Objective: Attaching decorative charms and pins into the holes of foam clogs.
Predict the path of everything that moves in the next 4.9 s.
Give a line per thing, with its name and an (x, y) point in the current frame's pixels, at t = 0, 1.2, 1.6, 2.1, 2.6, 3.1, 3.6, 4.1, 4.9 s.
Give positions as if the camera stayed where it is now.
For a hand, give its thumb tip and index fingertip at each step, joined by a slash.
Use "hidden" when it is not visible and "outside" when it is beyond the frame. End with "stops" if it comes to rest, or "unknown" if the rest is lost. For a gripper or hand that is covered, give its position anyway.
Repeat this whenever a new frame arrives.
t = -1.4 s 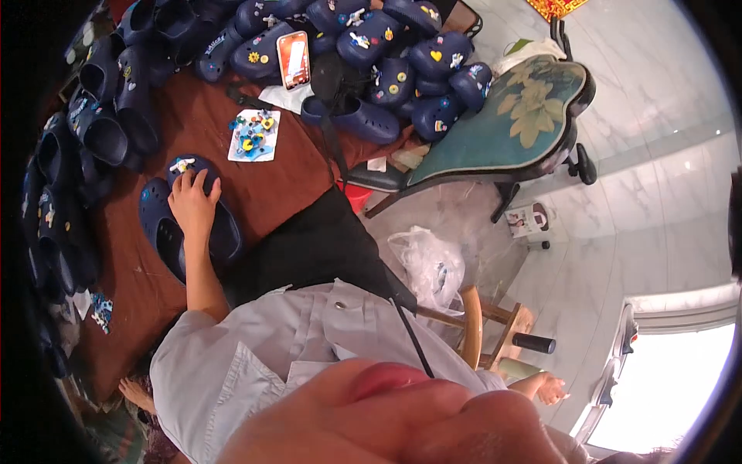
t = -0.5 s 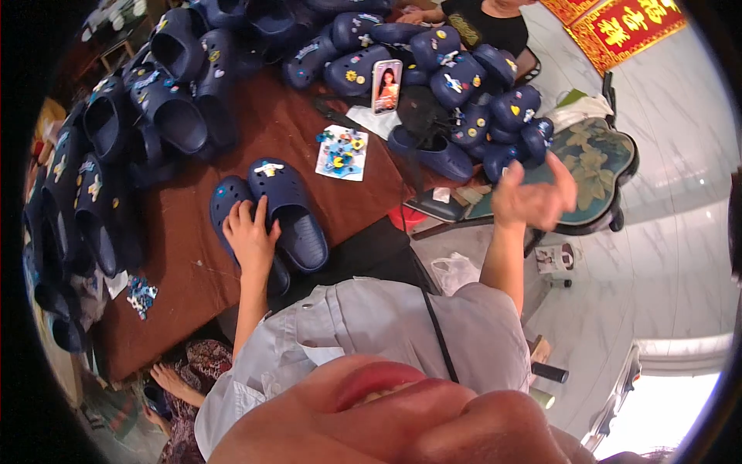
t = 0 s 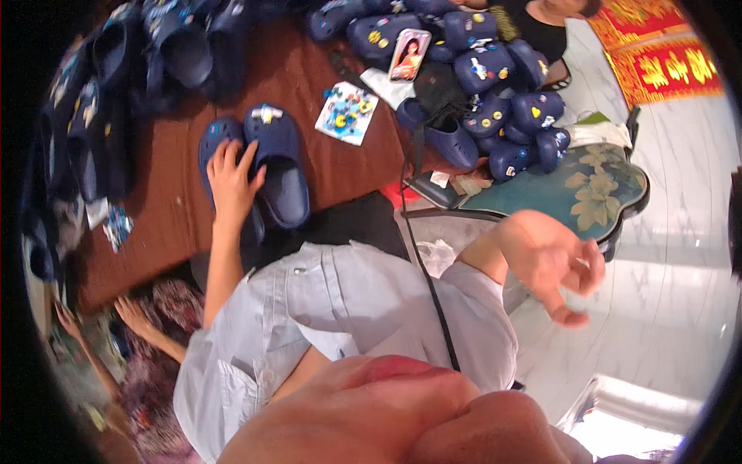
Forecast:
small lavender figure charm: hidden hidden hidden hidden (372, 80) (365, 87) (293, 128) (292, 129) (286, 133)
left hand: (259, 169)/(254, 143) (245, 217)/(239, 198) (268, 186)/(262, 177) (271, 188)/(267, 175) (271, 188)/(268, 176) (272, 189)/(269, 175) (272, 190)/(269, 177) stops
right hand: (565, 258)/(588, 329) (371, 99)/(370, 94) (376, 98)/(375, 94) (360, 95)/(362, 90) (373, 89)/(372, 82) (368, 92)/(372, 88) (301, 132)/(302, 124) (308, 139)/(298, 131) (305, 150)/(289, 139)

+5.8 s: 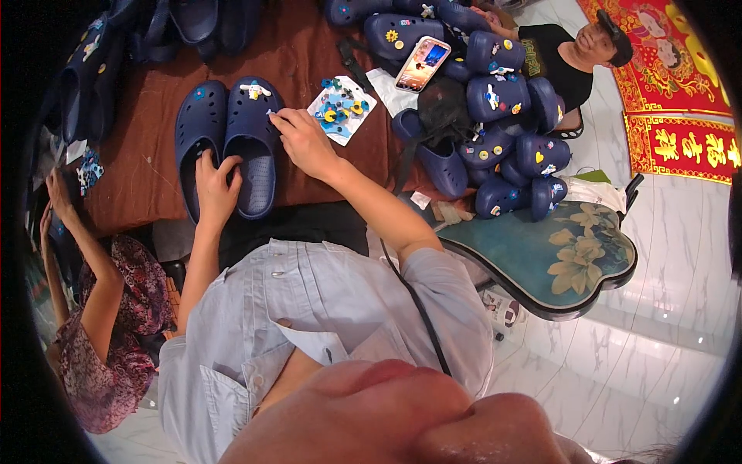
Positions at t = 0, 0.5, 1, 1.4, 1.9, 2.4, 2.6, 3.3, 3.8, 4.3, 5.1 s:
navy foam clog with round blue charm: (199, 142) (201, 142) (200, 144) (202, 138) (205, 159) (205, 159) (205, 159) (205, 139) (202, 151) (201, 148) (200, 143)
blue flower charm: hidden hidden hidden hidden hidden hidden hidden (325, 122) (278, 128) (275, 128) (265, 132)
left hand: (236, 171)/(236, 158) (235, 170)/(237, 157) (235, 171)/(236, 159) (236, 166)/(238, 153) (172, 154)/(138, 118) unknown
right hand: (286, 137)/(274, 117) (300, 133)/(291, 118) (332, 122)/(329, 119) (339, 104)/(339, 102) (351, 109)/(346, 96) (342, 111)/(343, 106) (347, 113)/(348, 108) (329, 125)/(328, 118) (286, 126)/(284, 118) (285, 125)/(286, 121) (290, 152)/(271, 129)

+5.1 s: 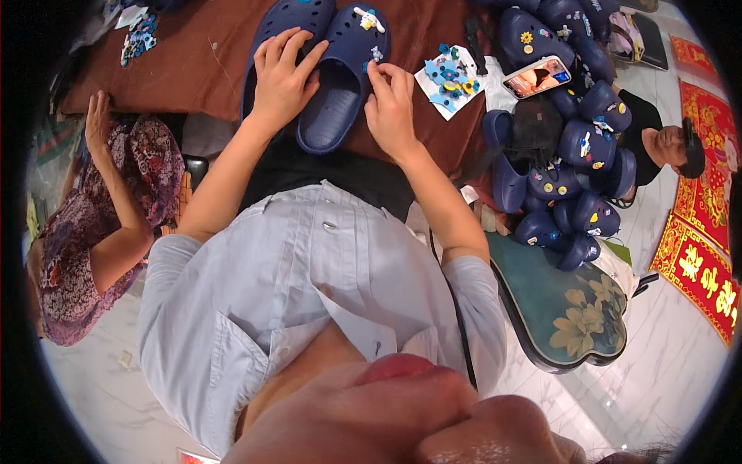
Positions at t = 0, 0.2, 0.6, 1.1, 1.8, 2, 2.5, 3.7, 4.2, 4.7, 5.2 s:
navy foam clog with round blue charm: (284, 46) (282, 50) (282, 52) (276, 53) (285, 45) (287, 44) (287, 46) (281, 62) stops
green charm: hidden hidden hidden hidden hidden hidden hidden hidden (315, 94) (248, 31) (279, 9)
left hand: (313, 73)/(330, 42) (315, 73)/(332, 42) (318, 75)/(338, 43) (320, 70)/(338, 41) (316, 69)/(333, 41) (315, 71)/(331, 41) (314, 69)/(332, 41) (326, 76)/(332, 46) (309, 96)/(311, 89) (245, 36)/(245, 31) (271, 14)/(269, 10)
right hand: (379, 96)/(372, 65) (381, 98)/(371, 67) (371, 89)/(360, 66) (361, 88)/(379, 62) (364, 69)/(368, 65) (357, 66)/(358, 50) (352, 76)/(359, 48) (376, 84)/(381, 73) (322, 97)/(326, 92) (313, 119)/(303, 99) (319, 108)/(309, 92)

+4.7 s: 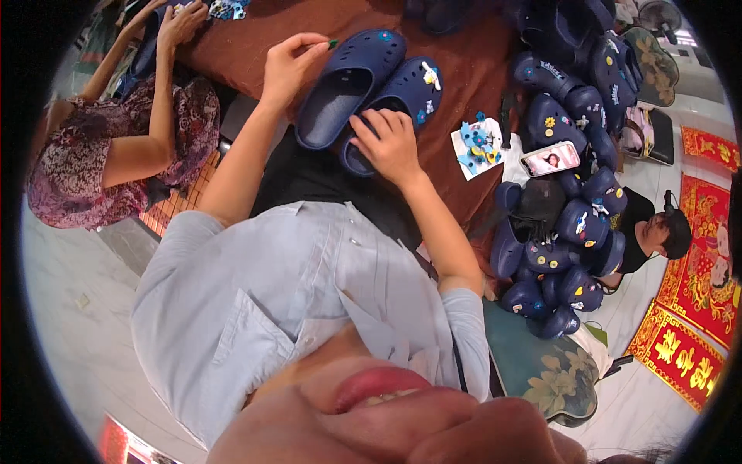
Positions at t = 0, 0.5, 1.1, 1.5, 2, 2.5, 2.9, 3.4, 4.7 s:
green charm: (333, 44) (357, 36) (354, 43) stops
blue flower charm: hidden hidden hidden hidden hidden hidden (483, 113) (475, 92) (388, 61)
left hand: (326, 47)/(327, 43) (348, 38)/(347, 34) (348, 44)/(353, 40) (349, 47)/(355, 42) (347, 50)/(347, 44) (345, 51)/(348, 42) (334, 54)/(340, 40) (317, 73)/(324, 57) (333, 74)/(357, 51)
right hand: (356, 144)/(355, 123) (364, 136)/(361, 118) (367, 136)/(360, 119) (364, 138)/(359, 121) (338, 134)/(351, 114) (346, 139)/(350, 119) (480, 118)/(484, 109) (476, 94)/(479, 90) (400, 74)/(391, 63)

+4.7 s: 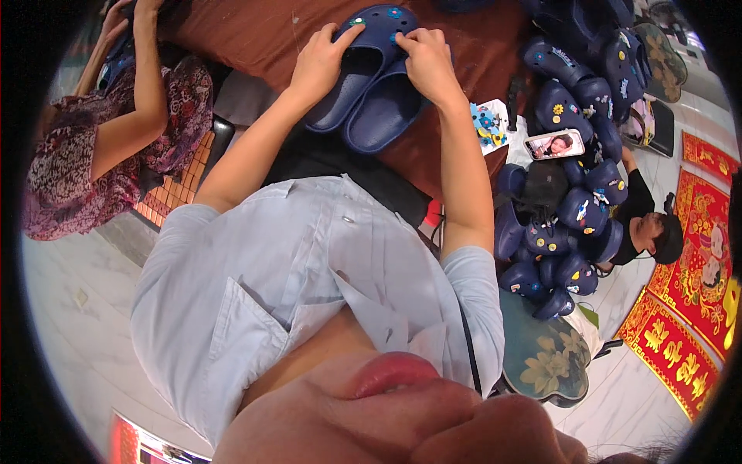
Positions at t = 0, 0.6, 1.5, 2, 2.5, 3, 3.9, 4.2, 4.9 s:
small blue charm: hidden hidden hidden hidden hidden (495, 137) (449, 55) (415, 35) (410, 24)
left hand: (336, 50)/(363, 26) (326, 43)/(356, 20) (332, 41)/(360, 20) (330, 46)/(361, 21) (335, 50)/(361, 22) (335, 49)/(361, 22) (338, 49)/(359, 20) (339, 53)/(341, 21) (341, 56)/(343, 30)
right hand: (408, 51)/(399, 39) (394, 46)/(391, 43) (444, 51)/(438, 38) (507, 108)/(510, 100) (505, 120)/(510, 117) (495, 139)/(500, 134) (453, 61)/(456, 54) (420, 37)/(424, 32) (414, 22)/(419, 19)

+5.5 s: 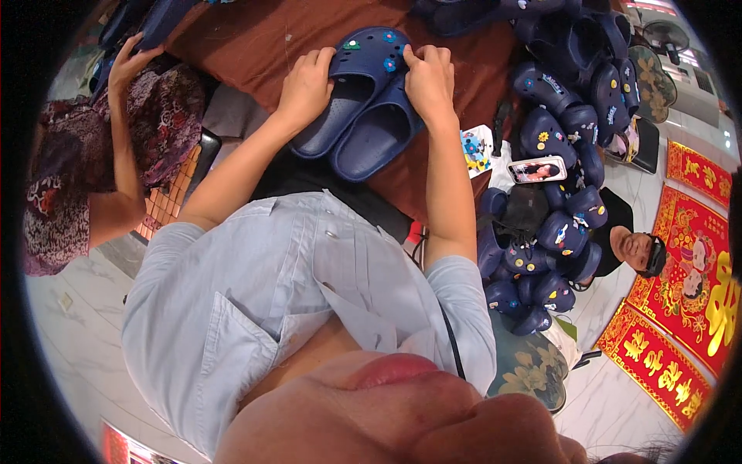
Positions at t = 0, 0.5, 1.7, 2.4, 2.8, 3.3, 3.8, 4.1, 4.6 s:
right hand: (411, 64)/(407, 50) (405, 58)/(405, 46) (392, 53)/(396, 31) (408, 33)/(409, 29) (391, 47)/(396, 29) (393, 42)/(396, 28) (411, 45)/(415, 34) (397, 47)/(406, 42) (397, 49)/(408, 48)

